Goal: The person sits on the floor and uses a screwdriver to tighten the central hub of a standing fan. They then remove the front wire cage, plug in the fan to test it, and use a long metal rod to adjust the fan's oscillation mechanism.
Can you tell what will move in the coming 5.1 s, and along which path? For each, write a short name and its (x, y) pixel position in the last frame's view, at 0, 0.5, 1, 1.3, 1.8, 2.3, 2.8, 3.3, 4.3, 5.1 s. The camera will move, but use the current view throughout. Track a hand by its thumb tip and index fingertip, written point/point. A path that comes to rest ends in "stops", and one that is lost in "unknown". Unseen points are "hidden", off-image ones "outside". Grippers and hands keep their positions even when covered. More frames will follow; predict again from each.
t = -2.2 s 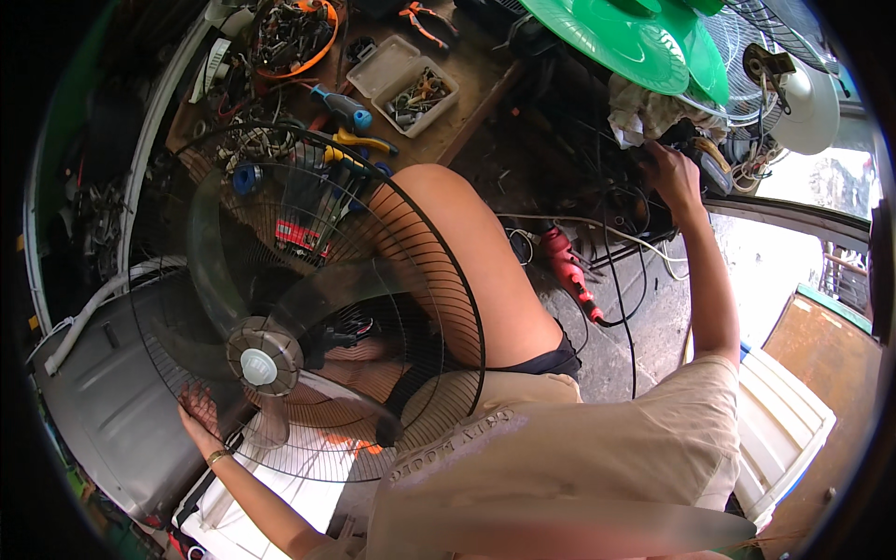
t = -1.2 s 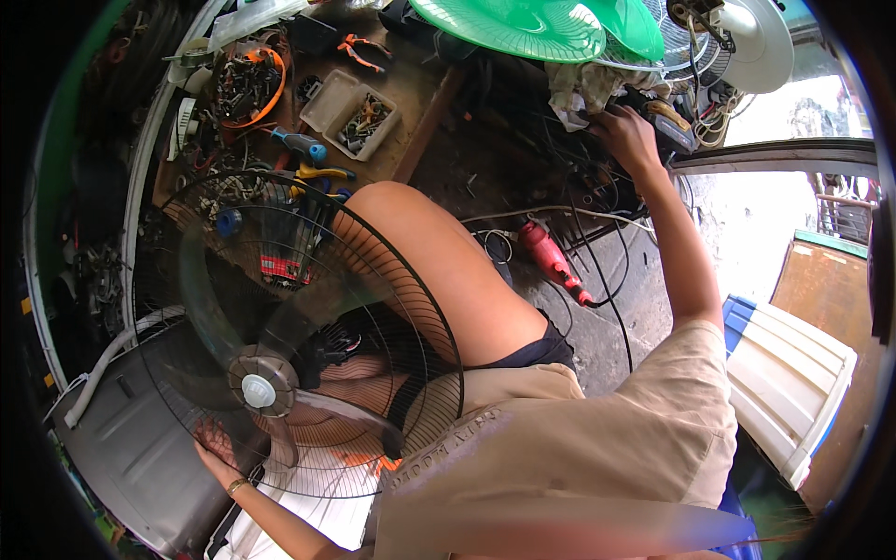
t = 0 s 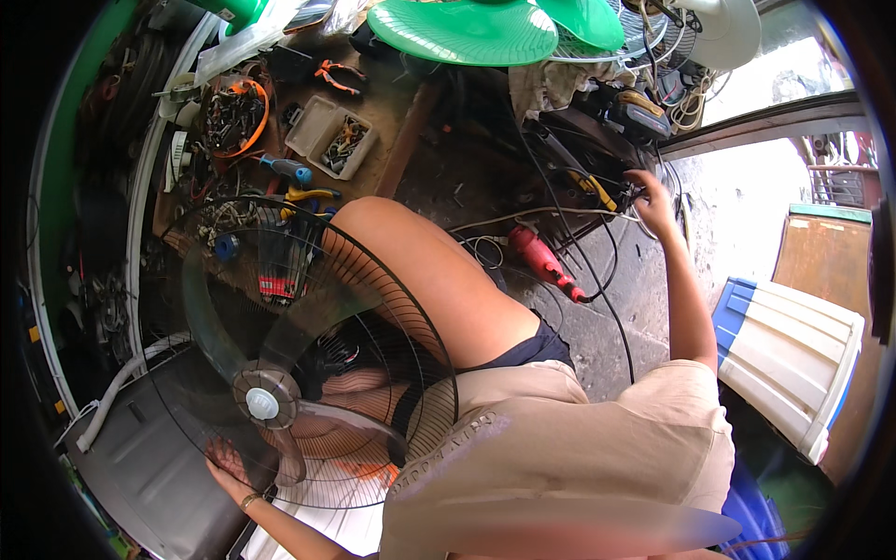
black wire-cage fan with translucent blades: (263, 400) (265, 398) (263, 395) (266, 395) (265, 395) (288, 369) (265, 393) stops
long screwdriver with black and yellow handle: hidden hidden hidden hidden hidden (690, 195) (781, 186) (370, 498) (213, 529) (169, 555)
left hand: (205, 454)/(209, 437) (204, 453)/(208, 436) (204, 452)/(207, 435) (208, 455)/(211, 438) (206, 452)/(210, 436) (209, 444)/(214, 428) (187, 450)/(175, 449) (370, 433)/(407, 382) (180, 548)/(171, 548) (147, 551)/(125, 517)
right hand: (639, 196)/(628, 175) (663, 185)/(663, 172) (717, 156)/(715, 146) (680, 216)/(680, 213) (667, 184)/(675, 182) (709, 200)/(706, 200) (824, 115)/(812, 102) (239, 515)/(210, 525) outside (300, 137)/(298, 135)

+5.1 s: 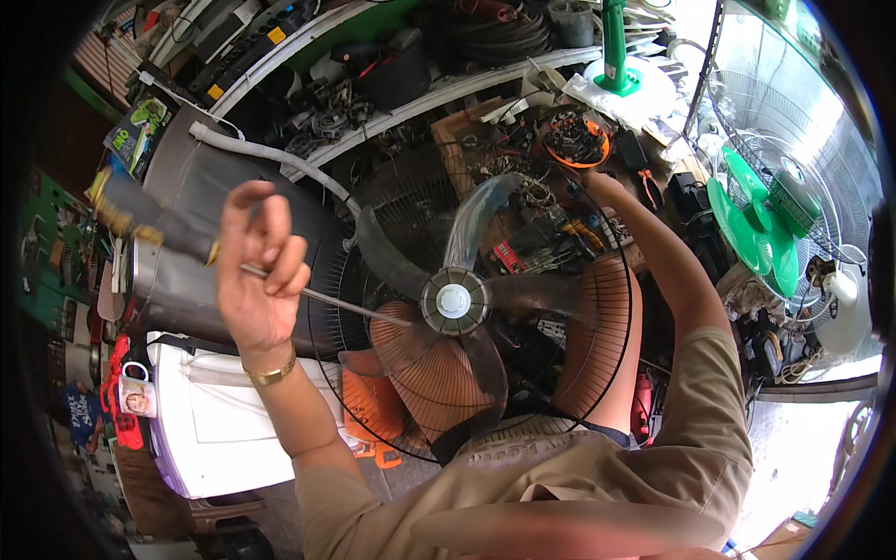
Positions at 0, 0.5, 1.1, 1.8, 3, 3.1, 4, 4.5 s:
long screwdriver with black and yellow handle: (245, 266) (402, 263) (412, 282) (420, 307) (484, 157) (479, 165) (515, 170) (533, 180)
claw hammer with reddish handle: hidden hidden hidden hidden (785, 182) (783, 185) (732, 193) (735, 215)
left hand: (227, 228)/(268, 186) (407, 270)/(401, 257) (408, 290)/(413, 269) (406, 319)/(411, 300) (508, 90)/(521, 59) (500, 97)/(515, 70) (543, 79)/(553, 106) (570, 112)/(573, 124)
right hand: (583, 194)/(579, 191) (585, 194)/(588, 188) (568, 181)/(556, 182) (560, 182)/(560, 174) (784, 182)/(775, 181) (785, 187)/(776, 188) (736, 196)/(729, 190) (738, 218)/(733, 206)

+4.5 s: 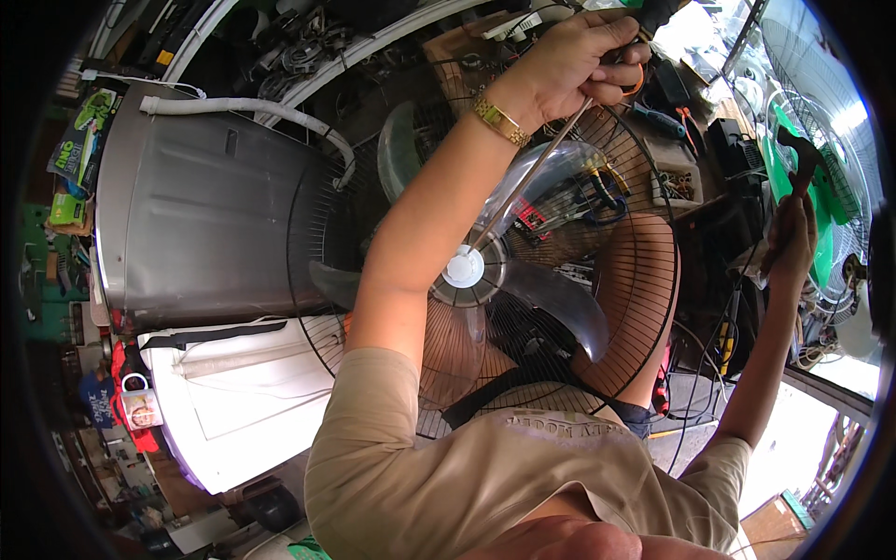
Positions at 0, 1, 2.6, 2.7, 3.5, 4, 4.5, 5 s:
long screwdriver with black and yellow handle: (577, 115) (579, 128) (558, 115) (557, 115) (561, 111) (553, 109) stops
claw hammer with reddish handle: (794, 193) (786, 184) (772, 25) (708, 8) (794, 65) (769, 50) (744, 29) (735, 17)
left hand: (633, 29)/(636, 46) (634, 58)/(631, 73) (627, 61)/(634, 63) (610, 58)/(616, 61) (607, 40)/(619, 44) (591, 30)/(595, 37) (593, 44)/(600, 45) (585, 39)/(586, 53)

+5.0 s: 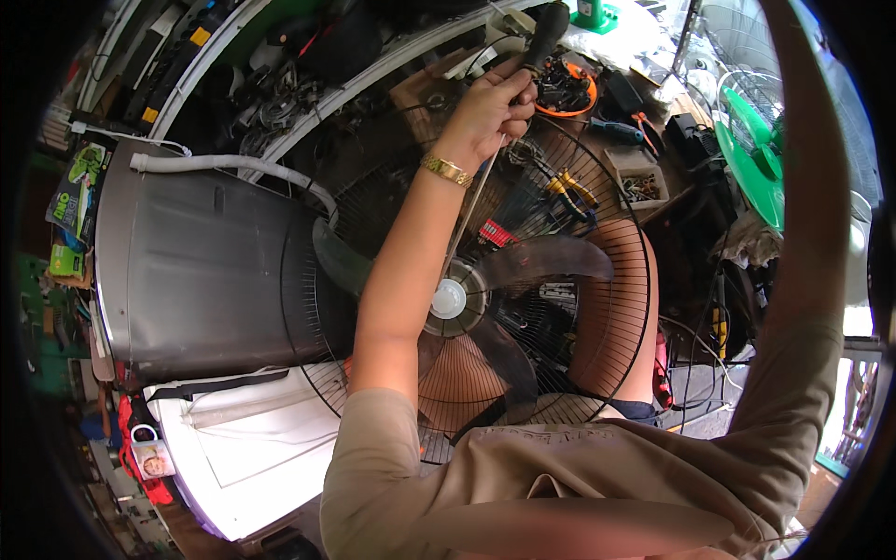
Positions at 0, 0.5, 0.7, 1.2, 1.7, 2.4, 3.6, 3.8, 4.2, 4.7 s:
long screwdriver with black and yellow handle: (501, 144) (459, 149) (463, 126) (485, 126) (489, 133) (507, 139) (505, 115) (545, 55) (596, 116) (551, 126)
claw hammer with reddish handle: (660, 13) (648, 4) (673, 8) hidden hidden (677, 49) (643, 62) (615, 101) (646, 132) (604, 162)
left hand: (525, 70)/(527, 83) (477, 61)/(484, 63) (477, 26)/(487, 33) (492, 36)/(499, 43) (502, 50)/(508, 57) (527, 71)/(527, 76) (470, 8)/(476, 13) outside (456, 301)/(459, 263) (434, 326)/(412, 270)
right hand: outside outside (686, 11)/outside unknown

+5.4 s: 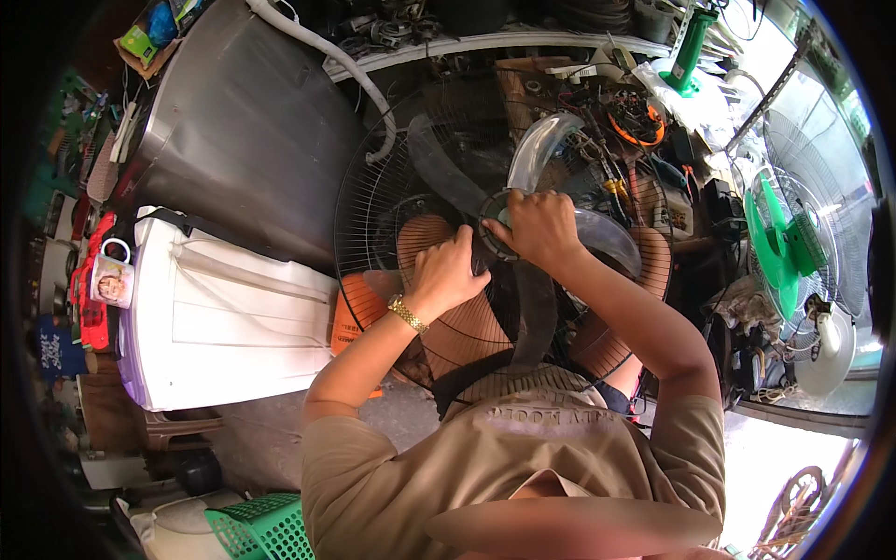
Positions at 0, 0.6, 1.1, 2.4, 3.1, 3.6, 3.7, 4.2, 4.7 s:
left hand: (481, 272)/(465, 234) (468, 256)/(465, 217) (485, 212)/(496, 200) (524, 219)/(513, 212) (529, 224)/(525, 216) (456, 246)/(439, 245) (452, 258)/(437, 250) (475, 254)/(480, 253) (476, 207)/(495, 205)
right hand: (492, 226)/(525, 212) (503, 223)/(521, 209) (508, 241)/(504, 205) (555, 260)/(568, 218) (565, 261)/(577, 230) (540, 309)/(554, 271) (546, 305)/(554, 269) (511, 242)/(503, 207) (503, 239)/(506, 205)

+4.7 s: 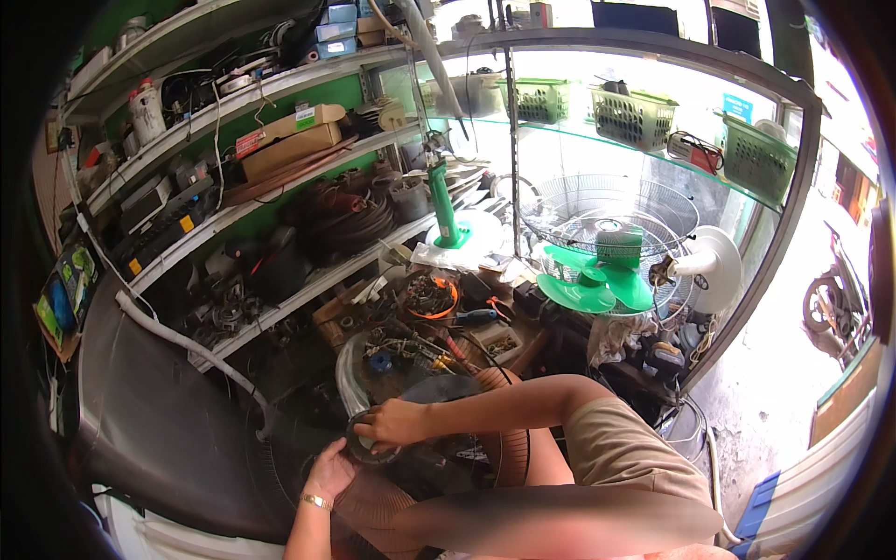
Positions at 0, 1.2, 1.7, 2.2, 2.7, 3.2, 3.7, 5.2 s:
yellow-handled pliers: (442, 364) (442, 364) (442, 364) (442, 364) (457, 331) (470, 300) (472, 416) (433, 443)
right hand: (381, 453)/(366, 429) (377, 450)/(383, 426) (374, 449)/(375, 427) (450, 330)/(452, 325) (466, 348)/(462, 338) (473, 307)/(469, 301) (496, 432)/(475, 412) (456, 465)/(433, 441)

